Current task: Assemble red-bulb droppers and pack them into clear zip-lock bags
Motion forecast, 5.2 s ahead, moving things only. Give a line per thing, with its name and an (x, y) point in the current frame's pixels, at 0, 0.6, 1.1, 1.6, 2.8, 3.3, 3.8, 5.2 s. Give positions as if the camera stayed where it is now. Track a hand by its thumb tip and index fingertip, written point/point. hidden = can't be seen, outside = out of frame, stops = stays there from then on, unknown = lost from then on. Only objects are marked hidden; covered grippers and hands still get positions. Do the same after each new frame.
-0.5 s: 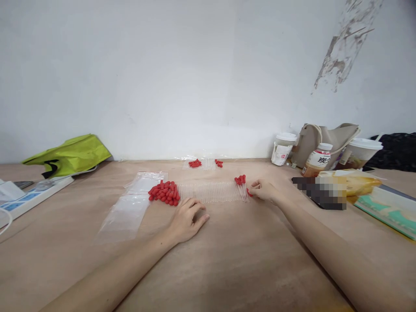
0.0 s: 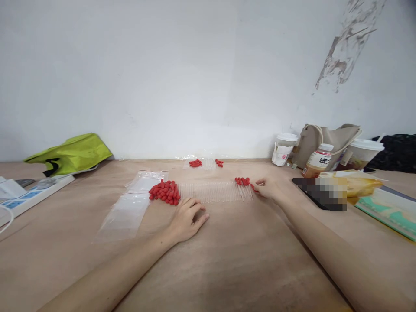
red rubber bulb: (255, 190) (241, 197) (224, 204) (225, 203) (219, 210) (219, 213) (218, 213) (246, 181)
clear glass dropper tube: hidden hidden hidden hidden (208, 211) (208, 214) (209, 214) (251, 186)
left hand: (207, 215)/(206, 213) (187, 193)/(185, 192) (194, 189)/(189, 188) unknown
right hand: (252, 187)/(256, 189) (250, 183)/(248, 181) (229, 207)/(224, 206) (226, 206)/(220, 203) (220, 212)/(215, 214) (218, 216)/(215, 216) (217, 216)/(213, 215) (248, 178)/(254, 178)

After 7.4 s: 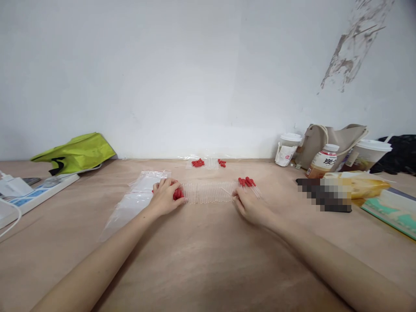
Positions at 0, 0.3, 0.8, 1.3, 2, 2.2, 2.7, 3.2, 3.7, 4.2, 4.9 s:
red rubber bulb: hidden (179, 194) (189, 189) (210, 219) (210, 209) (211, 212) (210, 212) (210, 214) (211, 203) (257, 181) (260, 183)
clear glass dropper tube: (231, 194) (224, 199) (228, 200) (224, 203) (220, 210) (221, 212) (220, 213) (219, 214) (223, 207) (262, 188) (259, 193)
left hand: (186, 198)/(181, 193) (185, 196)/(182, 195) (191, 192)/(192, 193) (211, 221)/(216, 212) (212, 211)/(214, 212) (214, 213)/(216, 215) (214, 214)/(215, 216) (214, 216)/(215, 216) (211, 213)/(212, 199) (208, 214)/(211, 210) (209, 214)/(211, 214)
right hand: (237, 199)/(233, 197) (234, 208)/(226, 200) (235, 206)/(233, 208) (234, 209)/(225, 202) (229, 212)/(221, 208) (229, 213)/(220, 210) (228, 213)/(222, 215) (225, 214)/(224, 219) (231, 208)/(230, 209) (263, 189)/(262, 193) (256, 187)/(257, 189)

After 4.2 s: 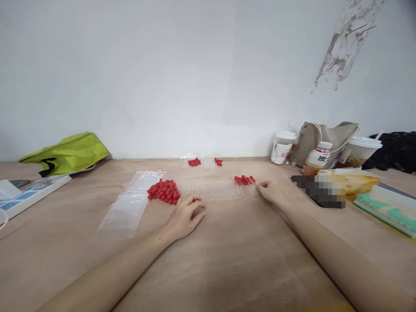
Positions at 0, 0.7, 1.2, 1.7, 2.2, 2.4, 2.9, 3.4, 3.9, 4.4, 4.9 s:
red rubber bulb: (252, 179) (255, 181) (269, 183) (265, 183) (261, 184) (253, 183) stops
clear glass dropper tube: (258, 186) (255, 191) hidden hidden (265, 195) (258, 193) hidden hidden hidden hidden hidden
red rubber bulb: hidden hidden hidden hidden hidden hidden hidden (172, 192) (205, 214) stops
clear glass dropper tube: hidden hidden hidden hidden (269, 169) (270, 174) (250, 181) (226, 198) (222, 203) (218, 210) (216, 211)
left hand: (203, 213)/(207, 209) (204, 213)/(206, 214) (204, 213)/(206, 214) (204, 213)/(206, 214) (203, 213)/(205, 214) (203, 213)/(206, 215) (175, 185)/(175, 187) (178, 193)/(171, 197) (201, 217)/(205, 214) (208, 212)/(208, 213) (208, 211)/(211, 215)
right hand: (258, 187)/(258, 191) (252, 185)/(253, 187) (242, 186)/(246, 192) (261, 179)/(261, 184) (268, 174)/(262, 179) (270, 176)/(269, 181) (251, 183)/(249, 187) (232, 202)/(231, 204) (230, 206)/(228, 208) (228, 210)/(224, 210) (224, 211)/(220, 211)

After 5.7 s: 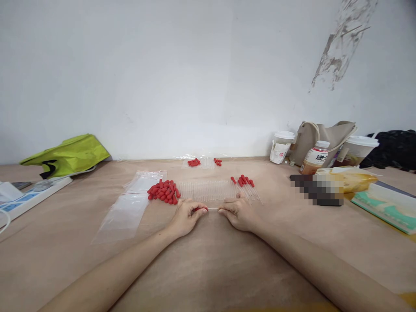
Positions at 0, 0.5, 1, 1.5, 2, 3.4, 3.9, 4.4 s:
red rubber bulb: (203, 209) (203, 213) (202, 216) (204, 214) (243, 175) (277, 187) (285, 186) (293, 184)
clear glass dropper tube: (214, 209) (217, 213) (214, 216) (214, 215) (250, 181) (276, 198) hidden hidden
left hand: (206, 209)/(208, 212) (210, 215)/(209, 216) (211, 219)/(209, 219) (209, 217)/(210, 212) (203, 213)/(204, 194) (203, 213)/(206, 198) stops
right hand: (221, 209)/(220, 213) (220, 213)/(224, 220) (217, 214)/(221, 225) (218, 215)/(221, 221) (245, 180)/(251, 191) (238, 183)/(242, 189) unknown

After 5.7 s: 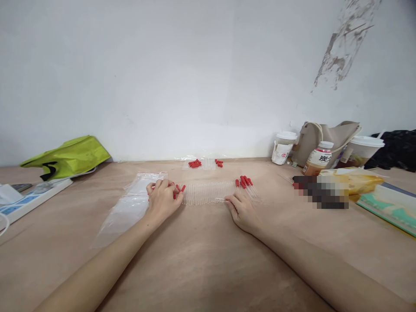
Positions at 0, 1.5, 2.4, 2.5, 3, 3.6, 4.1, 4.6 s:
red rubber bulb: (181, 189) (213, 219) (210, 222) (209, 219) (243, 174) (244, 179) stops
clear glass dropper tube: (221, 199) (221, 217) (218, 220) (217, 218) (249, 180) (248, 188) hidden hidden
left hand: (182, 192)/(179, 197) (213, 219)/(216, 223) (213, 222)/(215, 225) (213, 220)/(215, 222) (203, 216)/(208, 212) (205, 218)/(207, 222) (205, 218)/(206, 223) unknown
right hand: (229, 202)/(224, 202) (228, 215)/(220, 215) (223, 220)/(222, 226) (223, 218)/(222, 223) (248, 184)/(247, 180) (244, 187)/(244, 189) (242, 192)/(243, 195) (251, 205)/(254, 207)

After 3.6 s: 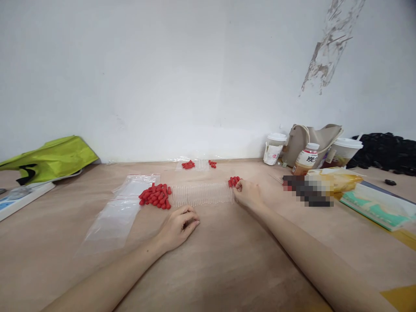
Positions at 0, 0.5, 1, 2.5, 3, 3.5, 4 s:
red rubber bulb: hidden hidden hidden (198, 226) (197, 218) (199, 223) (200, 226)
clear glass dropper tube: hidden hidden (239, 201) (215, 212) (211, 216) (211, 221) (210, 226)
right hand: (237, 188)/(237, 190) (235, 193)/(236, 196) (243, 206)/(246, 208) (226, 215)/(218, 214) (220, 218)/(215, 219) (220, 222)/(214, 223) (216, 225)/(218, 232)

